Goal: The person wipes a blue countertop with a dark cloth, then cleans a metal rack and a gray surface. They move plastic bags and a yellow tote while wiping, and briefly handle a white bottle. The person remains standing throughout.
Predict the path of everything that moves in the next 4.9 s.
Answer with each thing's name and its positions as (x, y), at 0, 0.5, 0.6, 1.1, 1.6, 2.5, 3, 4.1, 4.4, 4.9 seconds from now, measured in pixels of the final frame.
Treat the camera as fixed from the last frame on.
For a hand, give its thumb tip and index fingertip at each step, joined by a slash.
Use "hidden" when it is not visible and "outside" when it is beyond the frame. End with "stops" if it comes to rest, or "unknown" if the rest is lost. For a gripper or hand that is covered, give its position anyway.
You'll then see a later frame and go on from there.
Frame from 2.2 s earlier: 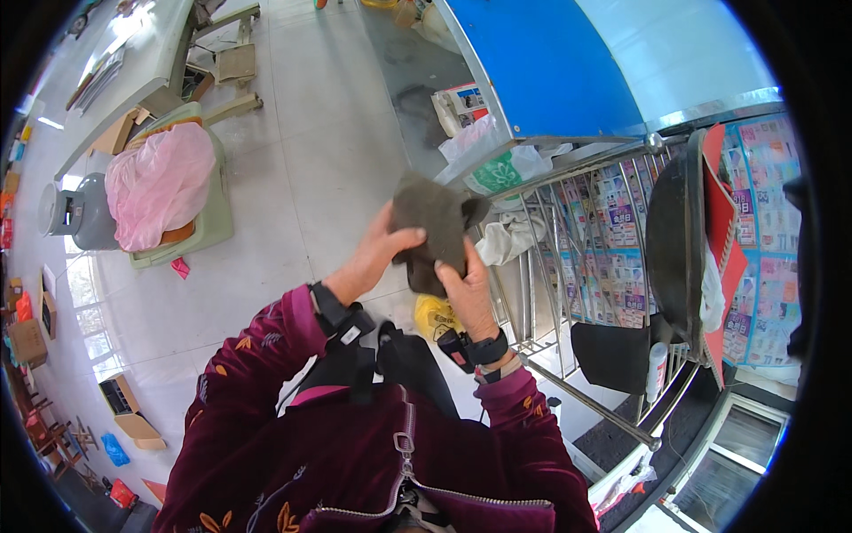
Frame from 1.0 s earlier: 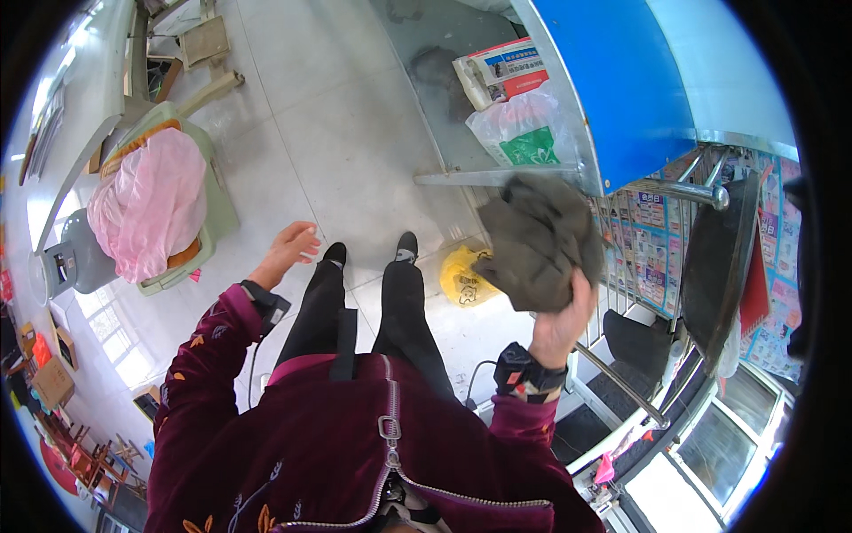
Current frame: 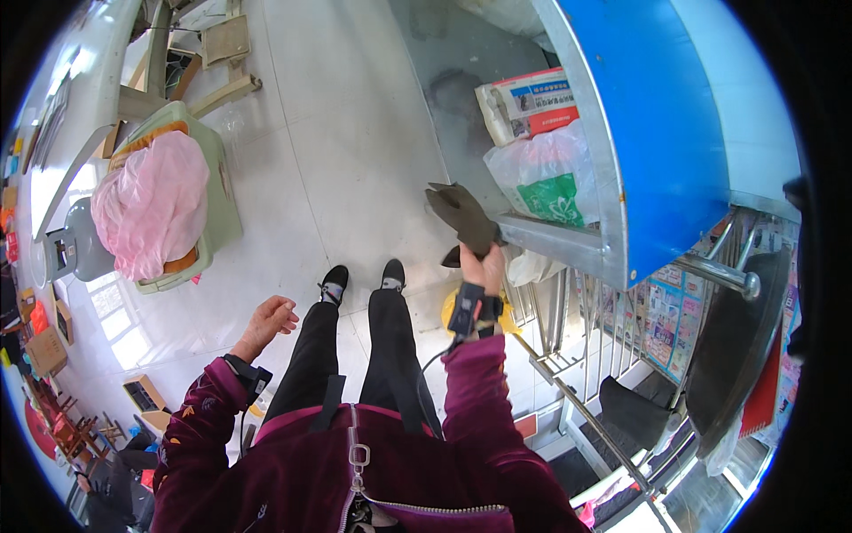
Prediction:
dark olive cloth: (465, 217) (443, 221) (436, 220) (482, 246) (471, 242) (332, 239) (375, 249) (252, 181) (265, 124) (256, 75)
left hand: (288, 303)/(294, 307) (256, 307)/(262, 312) (254, 315)/(260, 320) (268, 298)/(273, 304) (275, 294)/(280, 301) (314, 254)/(327, 253) (358, 246)/(369, 233) (237, 185)/(246, 171) (251, 125)/(261, 117) (243, 77)/(254, 72)
right hand: (489, 234)/(488, 222) (441, 232)/(452, 224) (436, 237)/(446, 229) (492, 245)/(504, 237) (484, 240)/(492, 232) (299, 298)/(312, 269) (438, 308)/(449, 278) (364, 148)/(374, 128) (409, 67)/(420, 58) outside

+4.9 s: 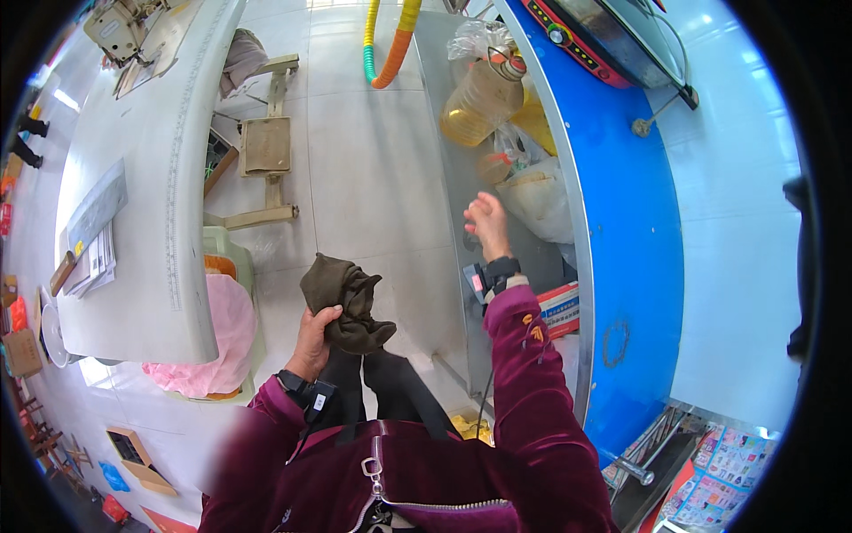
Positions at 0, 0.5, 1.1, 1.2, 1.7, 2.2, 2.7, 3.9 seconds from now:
dark olive cloth: (345, 302) (332, 284) (316, 287) (315, 288) (311, 305) (288, 324) (303, 330) hidden
large cooking oil jug with red cap: (482, 101) (475, 101) (459, 104) (454, 104) (343, 160) (265, 186) hidden hidden
left hand: (336, 309)/(338, 290) (327, 293)/(322, 279) (313, 294)/(308, 283) (312, 295)/(308, 283) (308, 312)/(304, 300) (284, 334)/(280, 324) (291, 344)/(285, 339) (286, 344)/(281, 340)
right hand: (470, 204)/(477, 192) (491, 86)/(511, 79) (488, 62)/(490, 72) (485, 59)/(485, 68) (350, 127)/(355, 135) (240, 153)/(245, 155) (235, 189)/(238, 187) (237, 207)/(237, 201)

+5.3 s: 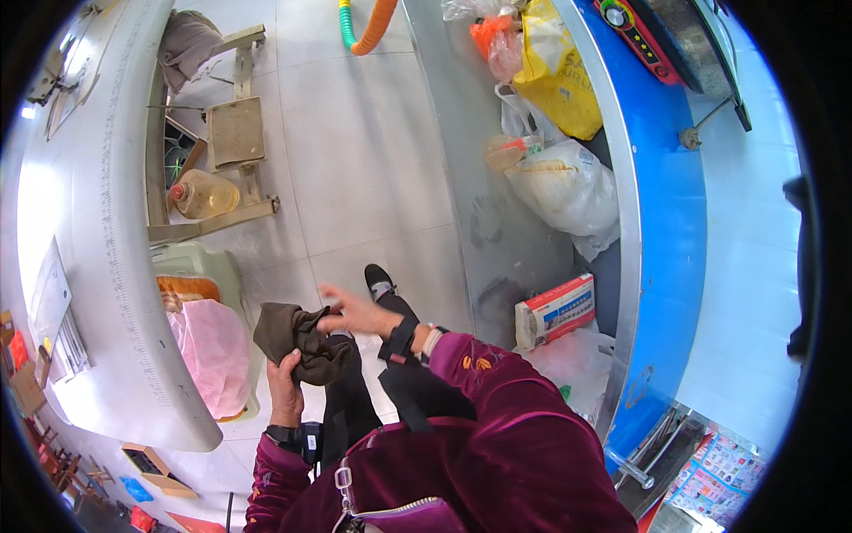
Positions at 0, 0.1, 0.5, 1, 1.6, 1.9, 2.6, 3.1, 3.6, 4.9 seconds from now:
dark olive cloth: (304, 342) (311, 341) (312, 335) (311, 333) (302, 331) (288, 338) (330, 312) (343, 299) (357, 279) (326, 278)
clear spray bottle with orange trigger: (507, 152) (507, 152) (503, 154) (493, 134) (100, 104) (30, 158) hidden (731, 159) (713, 135) (717, 135)
left hand: (296, 355)/(286, 334) (303, 352)/(293, 332) (304, 347)/(297, 326) (305, 344)/(297, 325) (306, 345)/(299, 325) (295, 353)/(288, 327) (327, 324)/(325, 295) (335, 308)/(335, 280) (352, 291)/(347, 263) (337, 293)/(330, 273)
right hand: (322, 320)/(324, 283) (361, 268)/(365, 250) (513, 145)/(507, 148) (517, 124)/(507, 125) (150, 45)/(150, 70) unknown

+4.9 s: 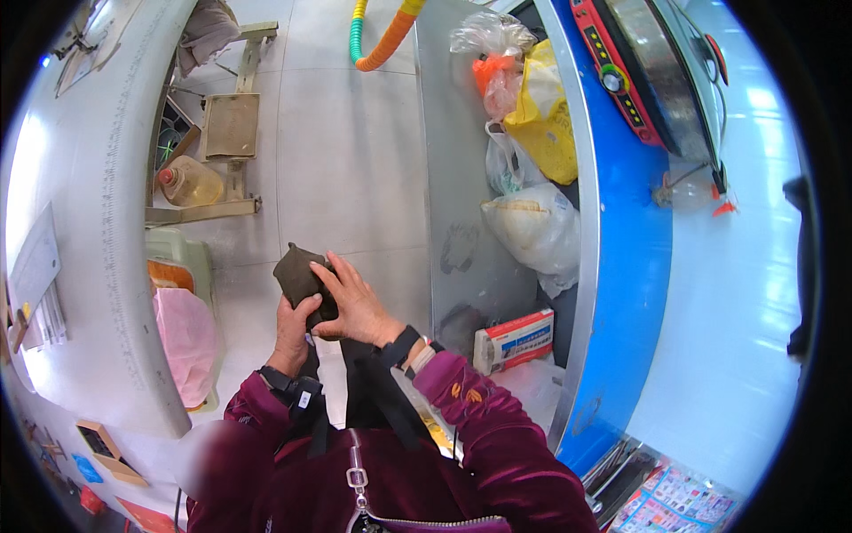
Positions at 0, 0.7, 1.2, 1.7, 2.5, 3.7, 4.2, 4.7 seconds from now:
dark olive cloth: (306, 281) (397, 168) (464, 245) (470, 225) (501, 262) (450, 184) (451, 91) (458, 163)
left hand: (315, 297)/(311, 277) (320, 245)/(321, 237) (327, 260)/(332, 259) (348, 277)/(353, 278) (347, 288)/(352, 288) unknown
right hand: (317, 330)/(318, 262) (396, 197)/(411, 178) (449, 271)/(472, 256) (454, 261)/(467, 238) (481, 289)/(499, 277) (432, 223)/(443, 200) (454, 121)/(460, 99) (452, 208)/(463, 186)

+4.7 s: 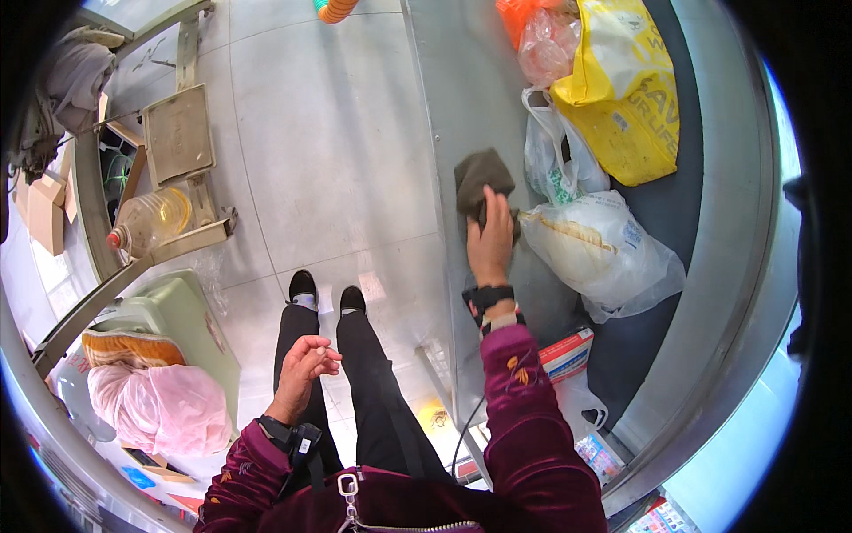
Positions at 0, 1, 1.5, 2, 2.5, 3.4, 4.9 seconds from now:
dark olive cloth: (485, 187) (534, 298) stops
white plastic bag with blue print: (603, 252) (599, 238) (462, 230) (451, 305) (381, 336) (347, 240) (312, 194)
yellow tote bag: (618, 91) (618, 91) (618, 91) (618, 91) (618, 91) (618, 91) (578, 175)
left hand: (320, 348)/(325, 343) (312, 354)/(319, 350) (319, 331)/(329, 312) (305, 298)/(337, 267) (289, 318)/(307, 309) (261, 281)/(273, 277) (289, 261)/(301, 253)
right hand: (474, 220)/(488, 190) (604, 268)/(602, 270) (509, 286)/(520, 277) (496, 308)/(510, 287) (448, 297)/(446, 271) (537, 184)/(554, 170) (549, 271)/(555, 268)

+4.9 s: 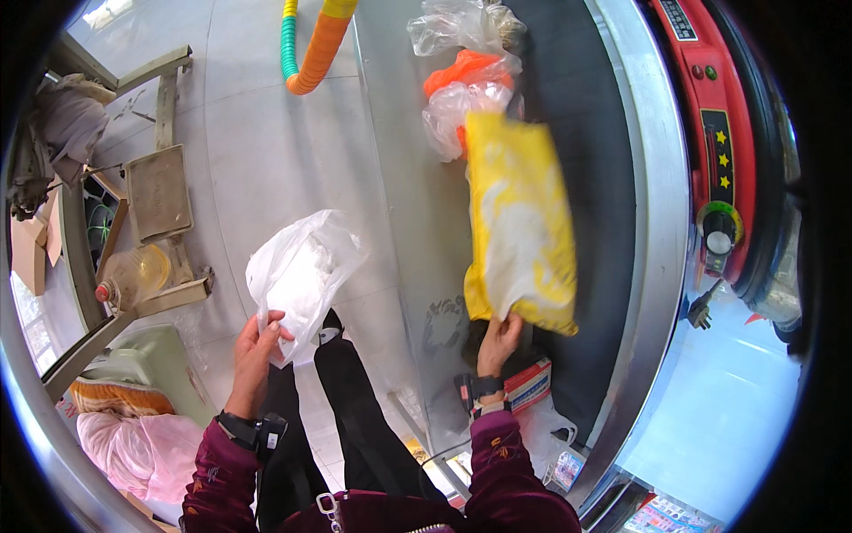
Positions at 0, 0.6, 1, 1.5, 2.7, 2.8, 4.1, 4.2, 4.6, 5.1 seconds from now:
white plastic bag with blue print: (301, 280) (334, 291) (299, 328) (227, 391) (168, 381) (169, 381) (174, 375) (152, 371) (124, 393) (214, 355)
yellow tote bag: (519, 224) (479, 308) (474, 352) (444, 388) (307, 416) (309, 412) (307, 353) (297, 355) (295, 300) (331, 273)
left hand: (274, 321)/(282, 314) (368, 329)/(371, 309) (320, 386)/(336, 368) (278, 437)/(303, 434) (236, 415)/(225, 383) (239, 415)/(228, 384) (120, 385)/(121, 376) (111, 393)/(109, 388) (48, 386)/(79, 396) (252, 346)/(237, 303)
right hand: (499, 312)/(504, 309) (444, 413)/(445, 404) (382, 347)/(411, 309) (311, 337)/(324, 309) (226, 386)/(232, 375) (229, 383)/(239, 371) (381, 309)/(373, 297) (366, 302)/(359, 292) (315, 274)/(311, 269) (298, 285)/(295, 270)

